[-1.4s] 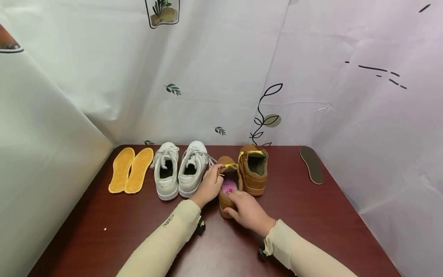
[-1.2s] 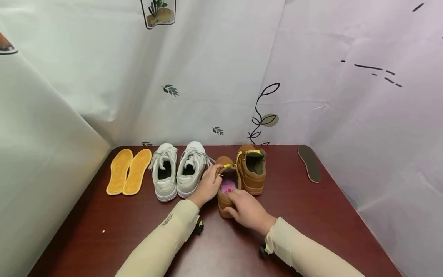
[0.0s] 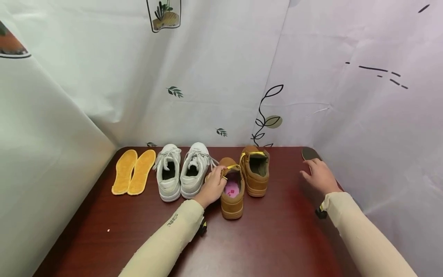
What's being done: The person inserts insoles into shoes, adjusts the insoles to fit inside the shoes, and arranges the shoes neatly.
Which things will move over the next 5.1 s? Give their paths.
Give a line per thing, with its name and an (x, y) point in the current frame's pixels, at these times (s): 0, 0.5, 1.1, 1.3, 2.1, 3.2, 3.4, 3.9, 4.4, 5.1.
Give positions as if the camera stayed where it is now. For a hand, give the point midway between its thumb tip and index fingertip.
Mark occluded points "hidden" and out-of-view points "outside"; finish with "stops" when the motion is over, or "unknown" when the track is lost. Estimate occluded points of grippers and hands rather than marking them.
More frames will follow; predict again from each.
dark olive insole: (311, 156) (315, 164) (312, 170) (313, 173) (313, 177) (311, 188) (308, 185) (291, 188) (273, 197) (250, 205)
right hand: (302, 169) (307, 177) (308, 188) (310, 190) (316, 186) (307, 185) (303, 179) (285, 181) (269, 190) (246, 200)

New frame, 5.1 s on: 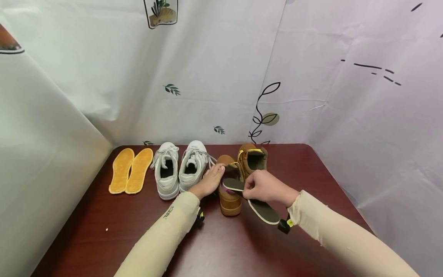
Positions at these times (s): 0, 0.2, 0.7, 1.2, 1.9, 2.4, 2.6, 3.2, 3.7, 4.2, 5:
dark olive insole: (253, 199) (250, 197) (243, 193) (238, 195) (239, 201) (236, 197) (235, 194) (236, 200) (234, 196) (233, 197) hidden
right hand: (245, 196) (242, 194) (234, 189) (228, 188) (230, 196) (228, 189) (227, 187) (228, 196) (227, 190) stops

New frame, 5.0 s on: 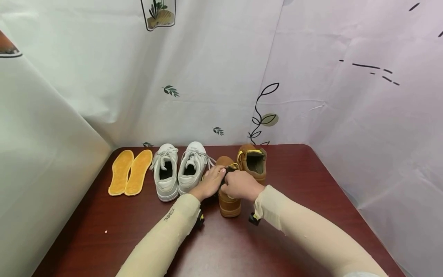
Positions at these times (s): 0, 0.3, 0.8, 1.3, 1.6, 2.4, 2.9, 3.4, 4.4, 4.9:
brown shoe with yellow laces: (228, 197) (227, 197) (227, 197) (226, 196) (227, 188) (228, 184) (229, 184) (230, 184) (230, 182) (233, 179)
dark olive insole: hidden hidden hidden hidden (230, 181) (231, 184) (231, 185) (231, 187) (232, 191) (237, 188)
left hand: (222, 170) (222, 169) (222, 170) (222, 170) (222, 170) (223, 170) (222, 170) (220, 168) (214, 185) (218, 183)
right hand: (225, 191) (224, 189) (222, 190) (221, 189) (221, 201) (225, 210) (226, 212) (226, 215) (227, 220) (231, 216)

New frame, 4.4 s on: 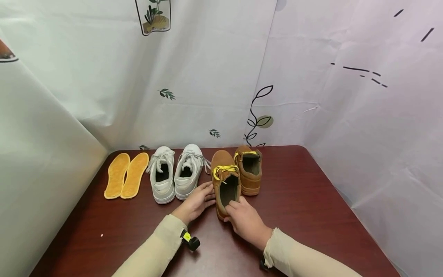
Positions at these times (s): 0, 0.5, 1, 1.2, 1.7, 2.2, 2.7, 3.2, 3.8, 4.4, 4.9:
brown shoe with yellow laces: (226, 183) (229, 180) (242, 167) (248, 163) (269, 158) (279, 161) (283, 165) (274, 170) stops
dark olive insole: (228, 192) (233, 189) (247, 176) (254, 172) (273, 167) (282, 168) (286, 170) hidden hidden hidden hidden
left hand: (210, 186) (214, 184) (227, 177) (235, 178) (254, 184) (266, 192) (272, 194) (264, 200) (260, 207) (232, 199) (216, 197)
right hand: (223, 221) (227, 216) (242, 202) (249, 196) (266, 191) (277, 191) (281, 191) (271, 192) (267, 187) (265, 182) (253, 187)

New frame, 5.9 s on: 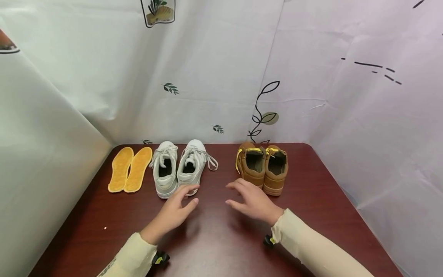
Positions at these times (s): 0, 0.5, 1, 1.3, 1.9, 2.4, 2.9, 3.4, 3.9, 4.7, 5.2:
white sneaker: (192, 166) (192, 166) (192, 166) (191, 166) (191, 163) (195, 165) (204, 168) (213, 171) (222, 182) (220, 187) (222, 187)
left hand: (194, 195) (185, 207) (181, 209) (180, 210) (179, 209) (178, 207) (184, 189) (196, 176) (207, 184) (206, 187) (216, 181)
right hand: (223, 197) (201, 189) (180, 183) (180, 189) (183, 194) (187, 204) (196, 209) (207, 215) (218, 224) (220, 220) (219, 220)

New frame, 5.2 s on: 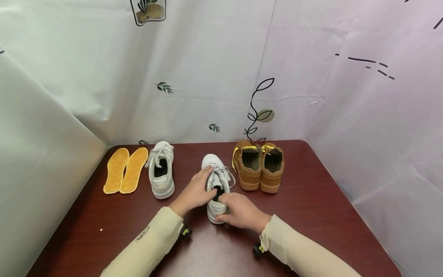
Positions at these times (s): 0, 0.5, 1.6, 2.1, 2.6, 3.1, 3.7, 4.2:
left hand: (211, 180) (211, 176) (214, 172) (212, 176) (212, 174) (193, 179) (138, 174) (135, 194)
right hand: (215, 219) (215, 219) (215, 176) stops

